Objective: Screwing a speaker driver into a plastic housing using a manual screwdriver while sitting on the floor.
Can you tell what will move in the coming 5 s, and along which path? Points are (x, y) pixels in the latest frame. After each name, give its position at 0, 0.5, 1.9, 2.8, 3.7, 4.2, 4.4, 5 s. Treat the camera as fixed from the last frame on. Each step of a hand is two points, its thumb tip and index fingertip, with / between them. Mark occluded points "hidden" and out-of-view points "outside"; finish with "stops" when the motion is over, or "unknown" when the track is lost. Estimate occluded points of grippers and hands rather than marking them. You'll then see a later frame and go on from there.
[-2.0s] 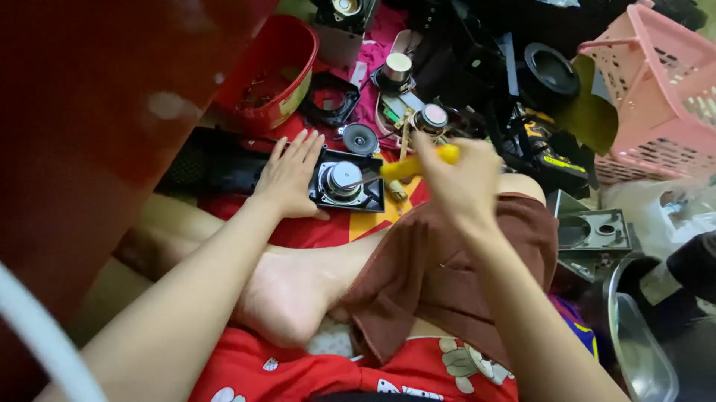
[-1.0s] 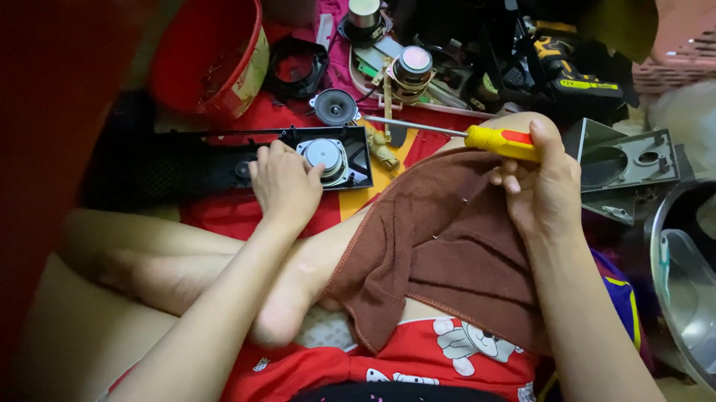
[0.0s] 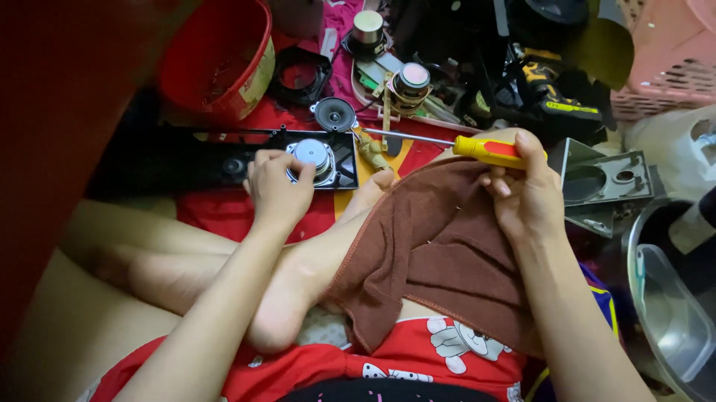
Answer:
yellow and red screwdriver: (461, 145) (474, 129) (486, 136) (461, 146) (420, 162) (417, 163) (413, 163) (435, 152)
left hand: (312, 168)/(305, 176) (380, 183)/(383, 188) (436, 227)/(426, 235) (328, 163)/(331, 154) (281, 152)/(295, 151) (282, 153)/(296, 151) (278, 153)/(291, 151) (269, 146)/(294, 154)
right hand: (525, 127)/(509, 146) (545, 125)/(516, 132) (560, 138)/(523, 131) (514, 121)/(490, 127) (460, 143)/(455, 152) (458, 147)/(449, 150) (445, 153)/(441, 145) (482, 142)/(464, 143)

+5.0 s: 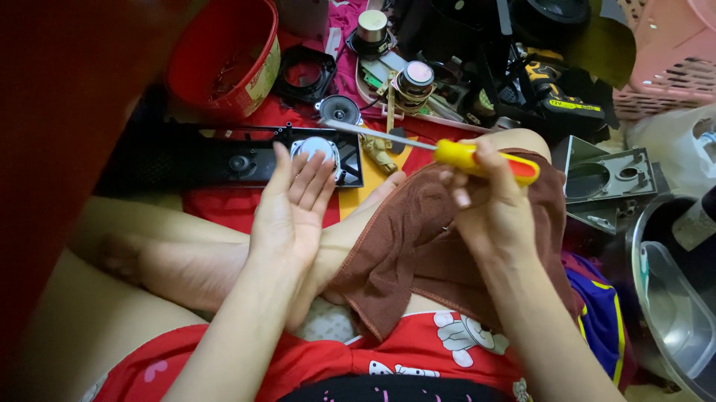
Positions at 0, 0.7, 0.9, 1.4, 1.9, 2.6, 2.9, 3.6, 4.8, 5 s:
yellow and red screwdriver: (441, 151) (512, 143) (511, 143) (499, 156) (495, 168) (484, 172) (483, 171) (479, 167) (453, 178) (458, 178)
long black plastic speaker housing: (229, 160) (234, 157) (235, 153) (253, 145) (258, 143) (261, 140) (261, 139) (263, 139) (264, 152) (263, 151)
silver square-framed speaker driver: (315, 151) (321, 158) (321, 152) (340, 152) (338, 149) (345, 150) (343, 151) (345, 151) (344, 165) (343, 165)
left hand: (277, 145)/(301, 153) (244, 172)/(254, 186) (254, 173)/(249, 181) (266, 175)/(273, 185) (266, 174)/(277, 188) (270, 170)/(283, 189) (270, 170)/(283, 188) (272, 171)/(282, 197) (274, 184)/(285, 201) (273, 184)/(285, 202)
right hand: (487, 141)/(469, 142) (563, 139)/(537, 142) (563, 141)/(539, 141) (547, 148)/(528, 154) (535, 155)/(532, 156) (519, 158)/(518, 165) (519, 156)/(518, 165) (515, 155)/(512, 148) (464, 196)/(456, 167) (473, 187)/(465, 163)

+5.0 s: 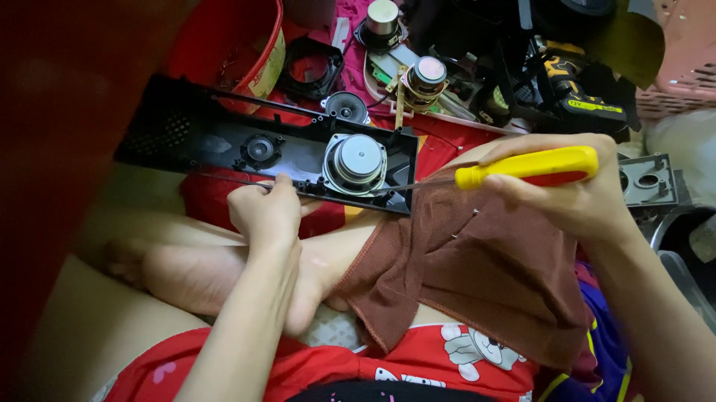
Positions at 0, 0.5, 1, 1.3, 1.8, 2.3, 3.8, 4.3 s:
yellow and red screwdriver: (475, 176) (484, 181) (484, 181) (484, 182) (484, 176) (484, 181) (596, 162) (420, 150)
silver square-framed speaker driver: (356, 163) (358, 162) (358, 160) (358, 160) (356, 159) (354, 160) (344, 153) (364, 158)
left hand: (280, 178)/(293, 197) (280, 173)/(294, 196) (282, 172)/(290, 195) (281, 172)/(291, 195) (281, 173)/(290, 194) (280, 177)/(290, 194) (268, 172)/(279, 189) (284, 179)/(296, 189)
right hand: (492, 187)/(484, 161) (497, 192)/(497, 169) (499, 187)/(499, 163) (498, 190)/(500, 165) (503, 170)/(506, 164) (517, 167)/(513, 171) (581, 120)/(581, 121) (377, 179)/(400, 158)

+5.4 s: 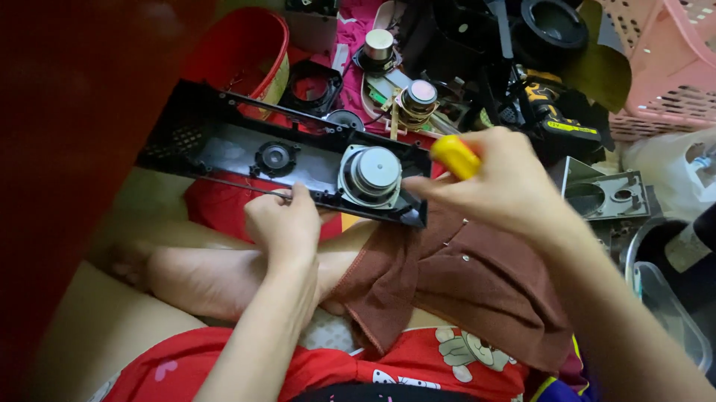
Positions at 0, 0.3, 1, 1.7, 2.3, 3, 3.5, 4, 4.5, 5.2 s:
yellow and red screwdriver: (463, 165) (412, 164) (407, 165) (406, 164) (507, 155) (521, 207) (520, 210) (539, 187) (522, 174) (503, 172)
long black plastic speaker housing: (286, 154) (282, 150) (280, 151) (281, 152) (275, 156) (266, 147) (257, 157) (246, 163) stops
silver square-framed speaker driver: (371, 175) (370, 171) (371, 172) (370, 172) (361, 170) (346, 159) (336, 159) (328, 166) stops
small metal screw: (445, 245) (445, 245) (445, 245) (445, 245) (445, 245) (445, 245) (445, 245) (445, 245) (430, 223) (407, 192)
left hand: (295, 187)/(304, 200) (297, 187)/(308, 198) (294, 185)/(308, 196) (291, 186)/(302, 196) (287, 187)/(298, 203) (285, 175)/(289, 179) (281, 185)/(285, 182) (281, 185)/(284, 185) (454, 230)/(449, 237) (413, 195)/(417, 190)
right hand: (413, 193)/(441, 184) (369, 192)/(394, 153) (365, 195)/(387, 145) (366, 196)/(388, 147) (438, 139)/(468, 108) (543, 146)/(501, 157) (559, 154)/(520, 152) (593, 154)/(542, 168) (600, 155)/(537, 160) (532, 164)/(510, 154)

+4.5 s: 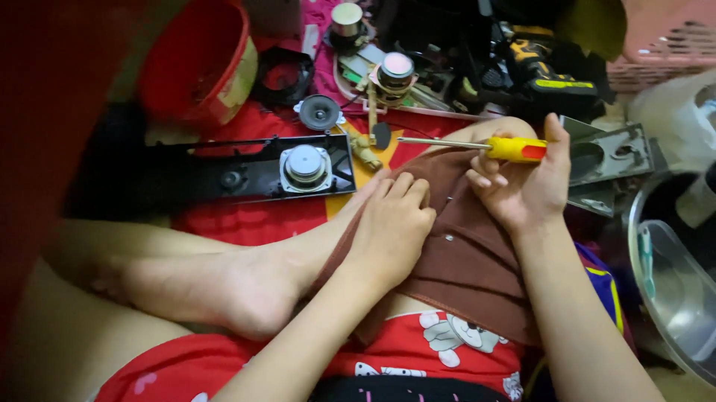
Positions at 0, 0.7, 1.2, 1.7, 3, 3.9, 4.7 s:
yellow and red screwdriver: (489, 147) (468, 148) (445, 153) (443, 157) (441, 162) (426, 160) (396, 171)
small metal screw: (412, 207) (382, 181) (335, 176) (336, 182) (337, 189) (323, 187) hidden
left hand: (427, 213)/(423, 221) (379, 184)/(382, 178) (325, 183)/(328, 170) (322, 192)/(324, 179) (323, 198)/(327, 189) (310, 190)/(310, 180) (238, 196)/(239, 190)
right hand: (564, 116)/(501, 130) (494, 136)/(473, 129) (454, 142)/(445, 134) (456, 148)/(447, 145) (452, 152)/(447, 149) (439, 142)/(427, 143) (398, 168)/(402, 158)

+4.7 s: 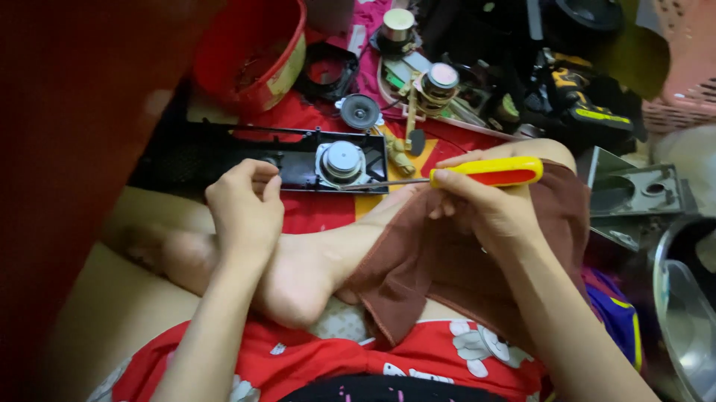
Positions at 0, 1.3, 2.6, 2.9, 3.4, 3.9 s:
yellow and red screwdriver: (441, 178) (391, 159) (407, 151) stops
long black plastic speaker housing: (260, 157) (253, 161) (245, 170) stops
silver square-framed speaker driver: (341, 162) (341, 162) (341, 162) (341, 162) (326, 174) (329, 175)
left hand: (275, 181)/(277, 175) (304, 193)/(308, 176) (306, 166)/(306, 158) (335, 170)/(338, 165) (445, 265)/(443, 274) (328, 191)/(308, 152)
right hand: (446, 174)/(448, 165) (374, 162)/(384, 151) (403, 145)/(409, 142) (405, 141)/(409, 138) (402, 146)/(408, 142) (401, 144)/(416, 142)

